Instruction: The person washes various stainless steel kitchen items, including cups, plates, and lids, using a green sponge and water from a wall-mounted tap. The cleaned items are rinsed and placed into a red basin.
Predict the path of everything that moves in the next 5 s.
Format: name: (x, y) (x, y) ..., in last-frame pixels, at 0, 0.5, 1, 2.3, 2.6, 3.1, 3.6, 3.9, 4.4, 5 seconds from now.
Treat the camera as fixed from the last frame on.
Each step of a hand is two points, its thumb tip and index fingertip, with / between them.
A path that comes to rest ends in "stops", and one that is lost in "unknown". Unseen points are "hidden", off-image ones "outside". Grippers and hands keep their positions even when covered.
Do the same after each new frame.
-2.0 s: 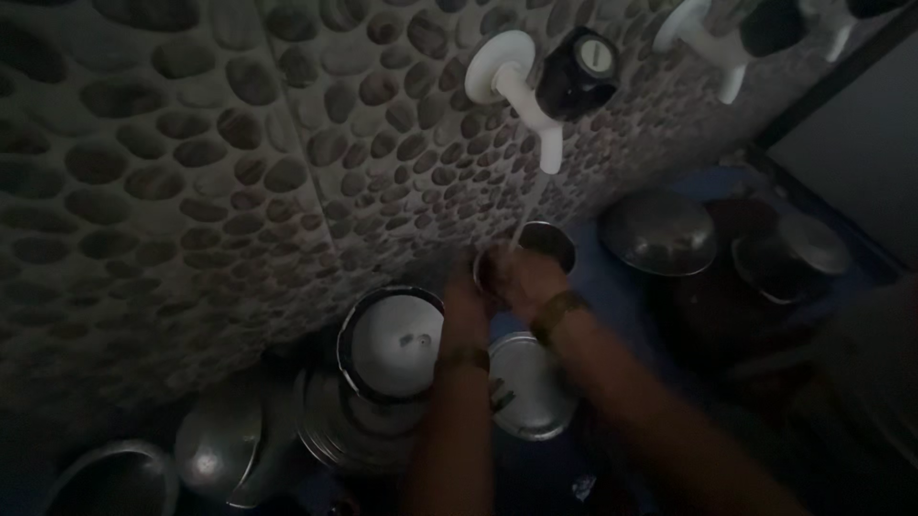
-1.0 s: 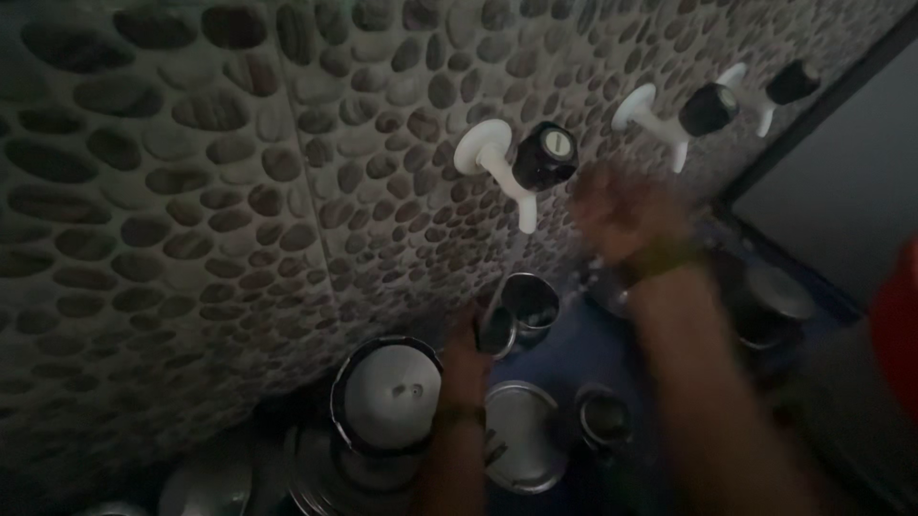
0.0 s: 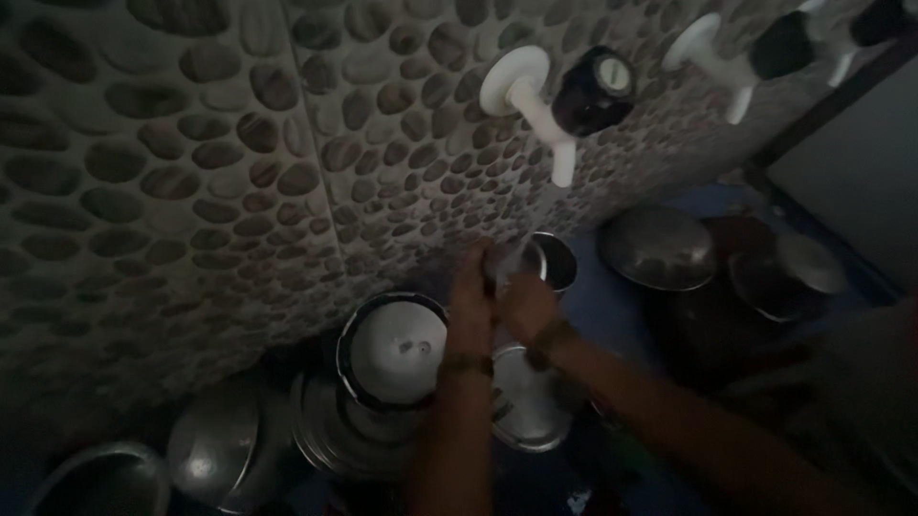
small steel cup: (514, 267) (499, 271) (513, 274) (525, 281) (532, 283) (515, 266) (499, 249) (475, 256) (498, 255) (512, 254)
left hand: (477, 243)/(492, 237) (479, 259)/(487, 246) (486, 263)/(484, 264) (520, 253)/(509, 263) (525, 261)/(512, 274) (491, 232)/(495, 237) (479, 229)/(480, 230) (453, 239)/(469, 232) (468, 235)/(484, 223) (483, 233)/(497, 233)
right hand: (505, 299)/(503, 289) (499, 286)/(499, 277) (522, 272)/(522, 251) (643, 128)/(645, 75) (583, 111)/(585, 55) (512, 277)/(511, 240) (493, 265)/(495, 230) (516, 236)/(499, 236) (514, 291)/(502, 269) (516, 279)/(515, 275)

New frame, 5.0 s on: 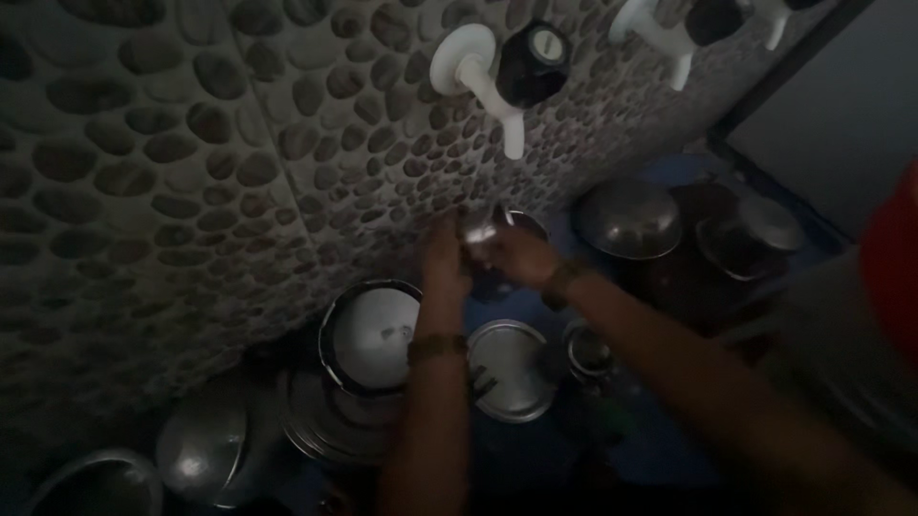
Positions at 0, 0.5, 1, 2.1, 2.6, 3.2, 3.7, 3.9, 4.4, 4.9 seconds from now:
small steel cup: (483, 231) (578, 229) outside hidden hidden hidden hidden hidden hidden hidden
small round steel pot: (588, 348) (588, 348) (588, 348) (585, 333) (477, 263) hidden hidden hidden (478, 246) (477, 239)
left hand: (453, 213)/(467, 212) (625, 229)/(594, 205) outside (527, 261)/(528, 253) (455, 222)/(454, 239) (454, 205)/(456, 228) (468, 207)/(471, 214) (459, 198)/(467, 213) (458, 195)/(474, 212) (453, 193)/(462, 206)
right hand: (489, 253)/(489, 251) (592, 221)/(574, 217) outside (593, 365)/(582, 338) (482, 235)/(483, 228) (466, 234)/(465, 206) (480, 227)/(481, 204) (475, 222)/(477, 199) (475, 229)/(477, 207) (468, 228)/(465, 197)

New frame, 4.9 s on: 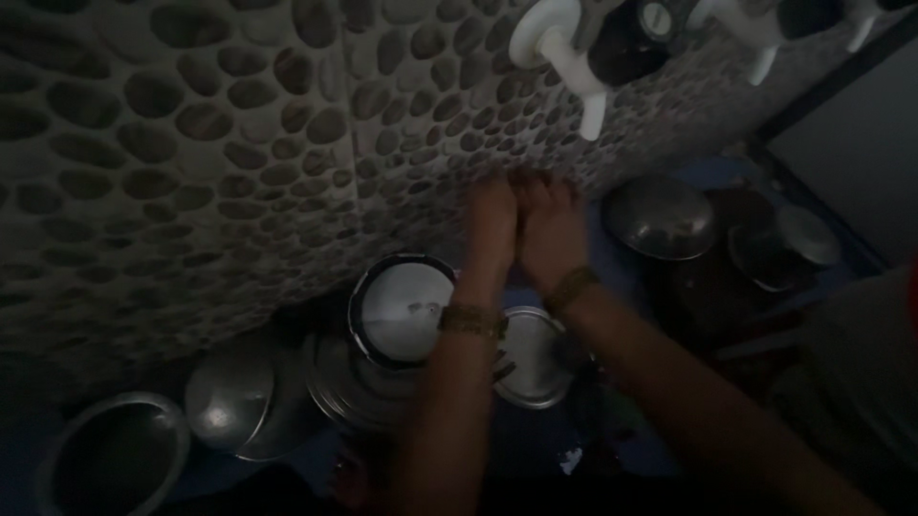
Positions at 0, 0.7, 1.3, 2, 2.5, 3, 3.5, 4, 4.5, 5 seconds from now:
small round steel pot: (523, 215) (521, 208) (527, 214) (508, 229) (512, 222) (494, 243) (522, 218) (520, 221) (528, 211) (554, 216)
left hand: (508, 164)/(511, 180) (483, 189)/(481, 179) (500, 178)/(502, 164) (467, 191)/(495, 185) (489, 190)/(498, 183) (558, 205)/(551, 179) (472, 187)/(488, 180) (484, 186)/(507, 181) (488, 177)/(508, 170) (556, 186)/(535, 180)
right hand: (524, 201)/(525, 169) (533, 197)/(535, 185) (528, 224)/(532, 218) (518, 256)/(524, 249) (516, 265)/(512, 251) (510, 227)/(504, 211) (519, 259)/(512, 248) (525, 258)/(529, 230) (536, 247)/(535, 235) (535, 243)/(564, 201)

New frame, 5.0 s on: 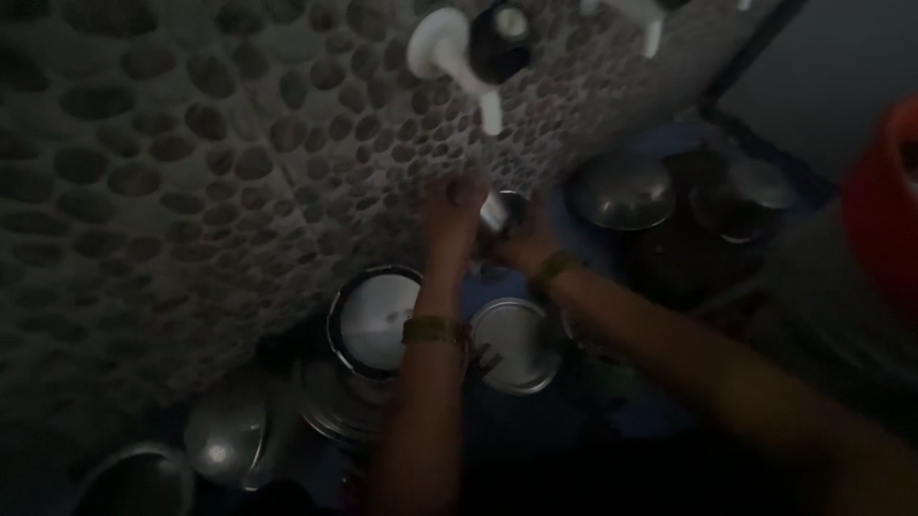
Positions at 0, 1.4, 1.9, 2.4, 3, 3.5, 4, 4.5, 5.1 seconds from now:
small round steel pot: (488, 212) outside hidden hidden hidden hidden hidden hidden hidden
bunch of steel spoons: hidden hidden hidden hidden hidden (437, 227) (434, 222) (461, 251) (460, 261)
left hand: (483, 184)/(467, 181) (769, 196)/(762, 183) (488, 216)/(491, 219) (510, 263)/(513, 267) (513, 273)/(519, 268) (441, 231)/(442, 237) (438, 212)/(443, 212) (466, 237)/(459, 228) (454, 224)/(448, 247)
right hand: (475, 241)/(497, 196) (835, 208)/(895, 158) (551, 356)/(557, 350) (585, 335)/(591, 329) (508, 311)/(514, 306) (467, 229)/(479, 225) (499, 164)/(489, 163) (459, 82)/(490, 16) (468, 230)/(456, 230)

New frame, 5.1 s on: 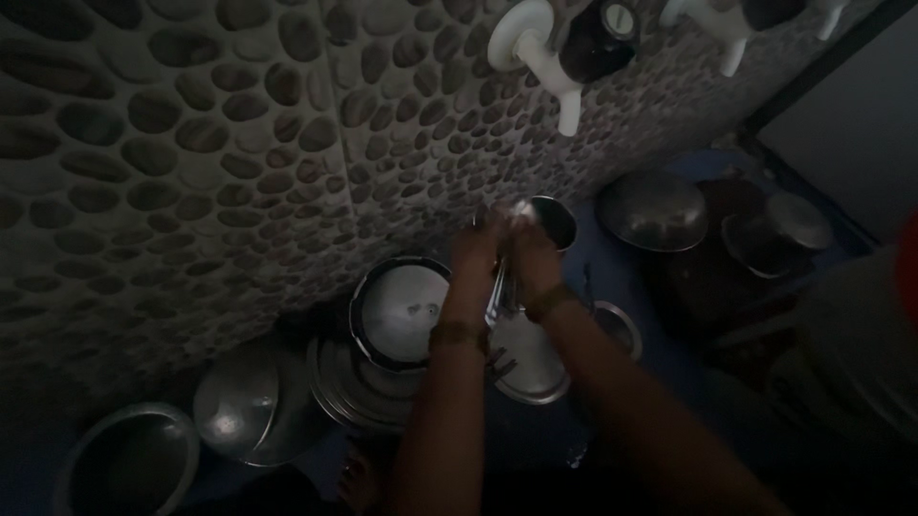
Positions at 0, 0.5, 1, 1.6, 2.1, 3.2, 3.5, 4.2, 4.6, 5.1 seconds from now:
bunch of steel spoons: (506, 255) (506, 254) (498, 249) (512, 218) (529, 223) (497, 218) (503, 206) (547, 183) (734, 174) outside
left hand: (507, 217)/(494, 240) (489, 211)/(489, 222) (492, 227)/(490, 214) (511, 196)/(491, 181) (519, 198)/(503, 189) (515, 234)/(503, 222) (516, 216)/(516, 213) (537, 207)/(539, 217) (748, 200)/(733, 183) outside
right hand: (522, 226)/(507, 224) (514, 244)/(511, 240) (504, 213)/(497, 210) (500, 231)/(487, 239) (524, 209)/(511, 203) (514, 184)/(503, 188) (527, 183)/(508, 163) (536, 233)/(524, 220) (699, 225)/(695, 218) outside

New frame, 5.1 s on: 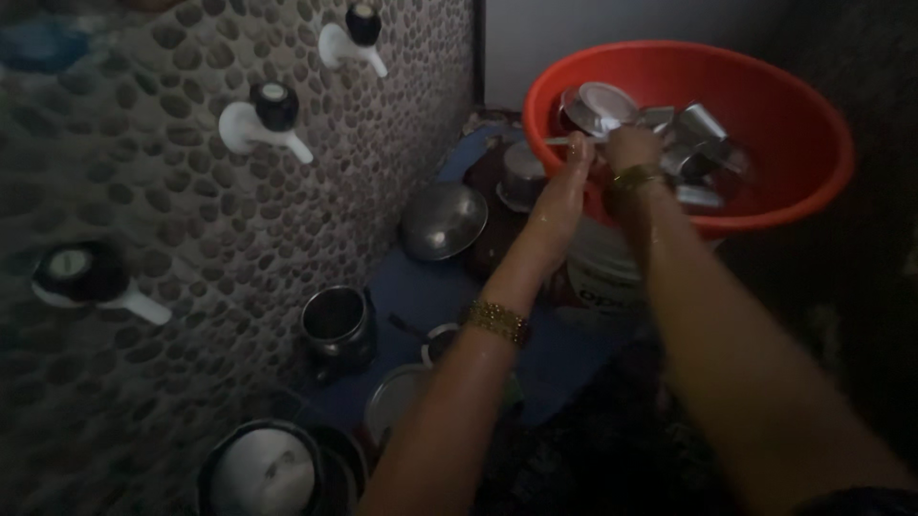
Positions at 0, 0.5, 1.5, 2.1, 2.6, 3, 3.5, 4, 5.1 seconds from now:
long steel spoon: (409, 328) (409, 328) hidden hidden (281, 427) (286, 427) (268, 403) (246, 366) (257, 424)
left hand: (569, 132)/(589, 137) (327, 278)/(350, 273) (291, 371)/(308, 361) (269, 385)/(279, 384) (249, 380)/(270, 386) (268, 380)/(269, 391) (228, 346)/(234, 367) (227, 333)/(233, 355) (207, 340)/(206, 350)
right hand: (611, 148)/(623, 152) (428, 276)/(436, 260) (399, 357)/(401, 350) (263, 429)/(242, 437) (260, 339)/(265, 333) (245, 341)/(247, 343) (250, 339)/(229, 329) (247, 333)/(226, 324) (233, 323)/(219, 324)

